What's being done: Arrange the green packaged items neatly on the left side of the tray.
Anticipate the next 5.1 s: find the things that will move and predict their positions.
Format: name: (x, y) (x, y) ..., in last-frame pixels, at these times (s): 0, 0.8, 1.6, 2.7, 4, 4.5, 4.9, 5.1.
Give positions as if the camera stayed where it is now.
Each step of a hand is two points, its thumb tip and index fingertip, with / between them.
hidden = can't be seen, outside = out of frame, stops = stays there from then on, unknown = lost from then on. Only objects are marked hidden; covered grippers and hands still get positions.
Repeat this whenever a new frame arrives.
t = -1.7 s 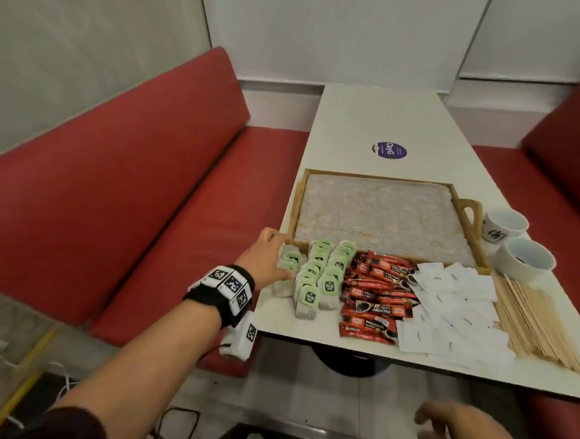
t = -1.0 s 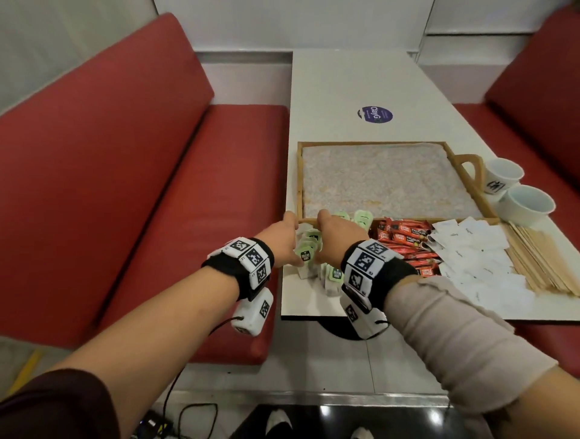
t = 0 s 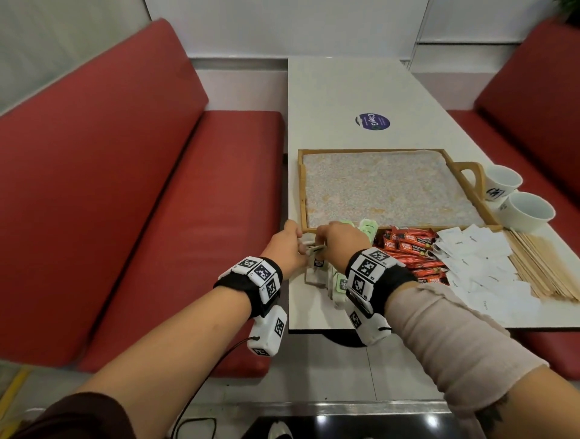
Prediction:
bunch of green tea bags: (314, 253) (318, 238) (330, 199) (344, 169) (288, 139) stops
left hand: (308, 258)/(301, 239) (304, 267)/(303, 242) (345, 226)/(335, 195) (353, 165)/(361, 166) (298, 138)/(297, 142) (297, 137)/(299, 142) (296, 142)/(300, 139) (301, 141)/(303, 140)
right hand: (322, 252)/(317, 244) (329, 236)/(327, 225) (332, 199)/(331, 189) (354, 169)/(368, 165) (314, 148)/(316, 142) (311, 146)/(313, 144) (308, 131)/(311, 133) (302, 130)/(306, 135)

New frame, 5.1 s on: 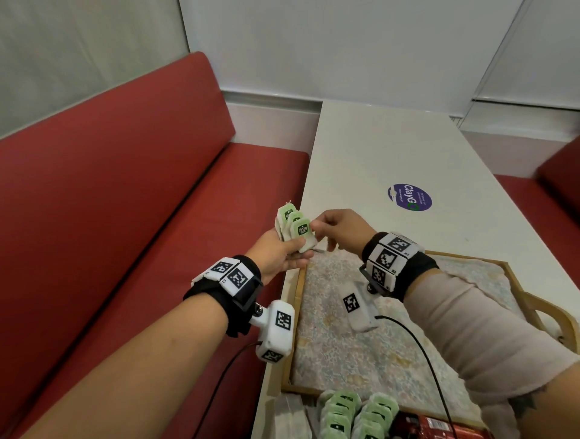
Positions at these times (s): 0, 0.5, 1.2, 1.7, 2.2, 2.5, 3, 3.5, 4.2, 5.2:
bunch of green tea bags: (294, 226) (288, 217) (284, 221) (284, 220) (289, 222) (285, 218) (276, 221) (275, 222) (282, 224) (277, 227)
green-tagged tea bag: hidden (322, 227) (318, 242) (319, 238) stops
green-tagged tea bag: hidden hidden hidden hidden (305, 228) (312, 222) (322, 246) stops
left hand: (305, 238)/(310, 232) (304, 225)/(304, 224) (293, 234)/(298, 233) (297, 234)/(303, 233) (309, 237)/(313, 230) (308, 224)/(310, 222) (288, 220)/(292, 224) (287, 222)/(291, 227) (293, 231)/(300, 229) (291, 229)/(293, 229)
right hand: (310, 222)/(313, 231) (327, 229)/(329, 236) (318, 247)/(325, 254) (321, 232)/(333, 241) (311, 238)/(314, 238) (317, 233)/(321, 234) (328, 254)/(332, 255) (324, 260)/(326, 261) (314, 224)/(315, 230) (330, 263)/(328, 261)

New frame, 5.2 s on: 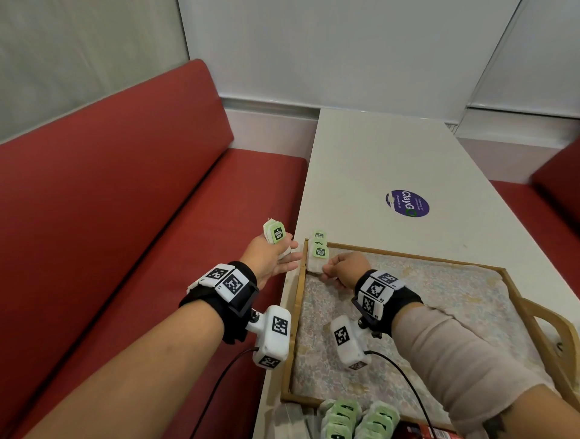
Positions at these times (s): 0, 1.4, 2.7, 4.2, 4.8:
green-tagged tea bag: hidden (296, 235) (316, 270) hidden (316, 263)
left hand: (289, 236)/(291, 236) (296, 242)/(303, 235) (283, 232)/(294, 235) (303, 272)/(300, 256) (302, 276)/(300, 259)
right hand: (328, 270)/(327, 268) (304, 242)/(304, 243) (318, 267)/(325, 262) (323, 286)/(328, 288) (313, 286)/(315, 281)

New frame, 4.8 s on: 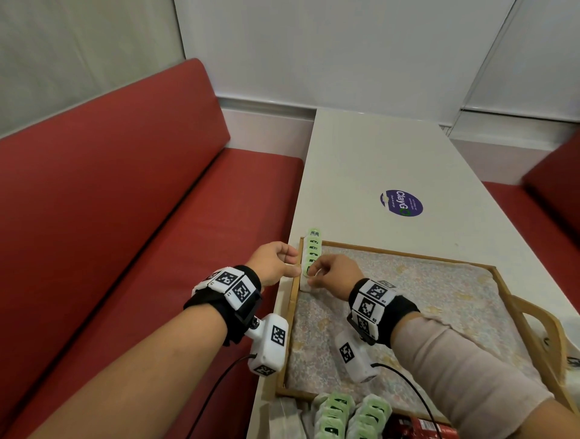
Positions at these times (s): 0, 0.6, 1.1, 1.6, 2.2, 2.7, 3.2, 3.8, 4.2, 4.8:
bunch of green tea bags: (285, 419) (285, 419) (285, 411) (285, 400) (285, 355) (300, 285) (294, 252) (291, 241) (288, 243) (282, 245)
green-tagged tea bag: hidden hidden hidden hidden hidden hidden hidden (318, 251) (319, 254) (312, 281)
left hand: (297, 273)/(295, 257) (287, 295)/(286, 287) (258, 390)/(272, 380) (260, 417)/(279, 399) (307, 411)/(300, 357) (316, 306)/(322, 295) (312, 259)/(311, 254) (309, 249)/(311, 243) (301, 253)/(299, 242) (293, 254)/(290, 245)
right hand: (308, 283)/(310, 278) (308, 313)/(308, 307) outside/(291, 422) outside/(289, 426) (292, 375)/(297, 362) (308, 282)/(322, 282) (306, 276)/(316, 282) (320, 262)/(328, 265) (322, 263)/(324, 268) (322, 289)/(325, 294)

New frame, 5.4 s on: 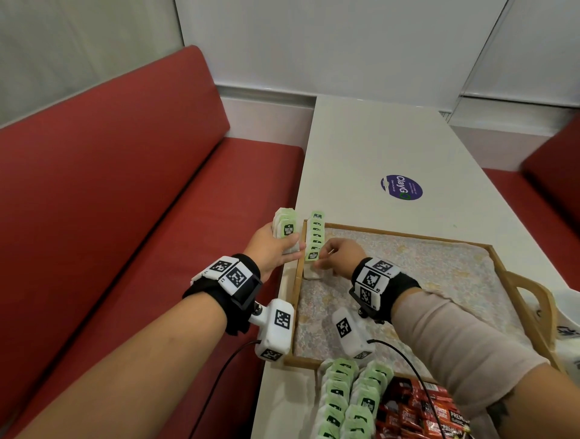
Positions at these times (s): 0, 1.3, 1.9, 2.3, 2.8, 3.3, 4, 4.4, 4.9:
green-tagged tea bag: hidden (313, 234) (317, 265) (314, 270) (315, 270) (315, 270) hidden hidden hidden
green-tagged tea bag: hidden hidden hidden hidden hidden (300, 229) (320, 262) (314, 276) (313, 276)
left hand: (299, 233)/(296, 224) (300, 227)/(304, 221) (296, 227)/(299, 221) (295, 229)/(300, 225) (289, 227)/(295, 223) (299, 235)/(303, 222) (285, 223)/(294, 220) stops
right hand: (316, 264)/(322, 259) (316, 241)/(320, 247) (322, 272)/(327, 277) (318, 275)/(326, 276) (318, 286)/(315, 282) (308, 241)/(312, 245) (324, 269)/(330, 272) (321, 284)/(325, 289) (322, 288)/(323, 290)

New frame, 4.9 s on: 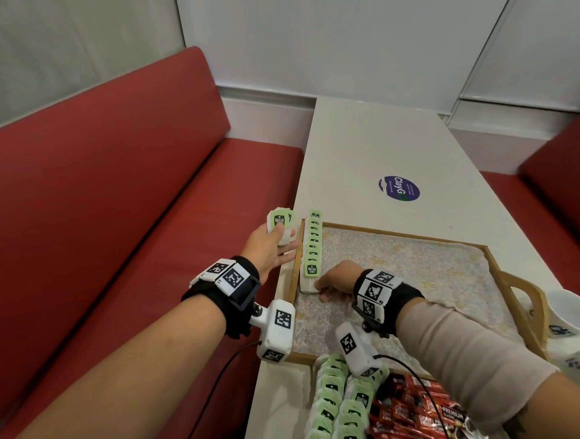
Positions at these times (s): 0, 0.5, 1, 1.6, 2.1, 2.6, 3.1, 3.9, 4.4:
green-tagged tea bag: hidden hidden hidden (319, 239) (311, 278) (310, 282) (310, 282) (310, 282) hidden
green-tagged tea bag: hidden hidden hidden hidden hidden hidden hidden (317, 257) (311, 288)
left hand: (281, 223)/(290, 220) (281, 221)/(288, 221) (295, 227)/(293, 226) (287, 218)/(294, 218) (284, 219)/(288, 220) (286, 219)/(290, 220) (290, 222)/(294, 226) (302, 241)/(302, 235) (296, 260)/(298, 243)
right hand: (319, 286)/(319, 288) (317, 283)/(318, 285) (304, 242)/(310, 244) (328, 249)/(329, 253) (322, 290)/(322, 292) (321, 293)/(325, 294) (311, 295)/(316, 295) (318, 270)/(324, 272) (319, 302)/(320, 300)

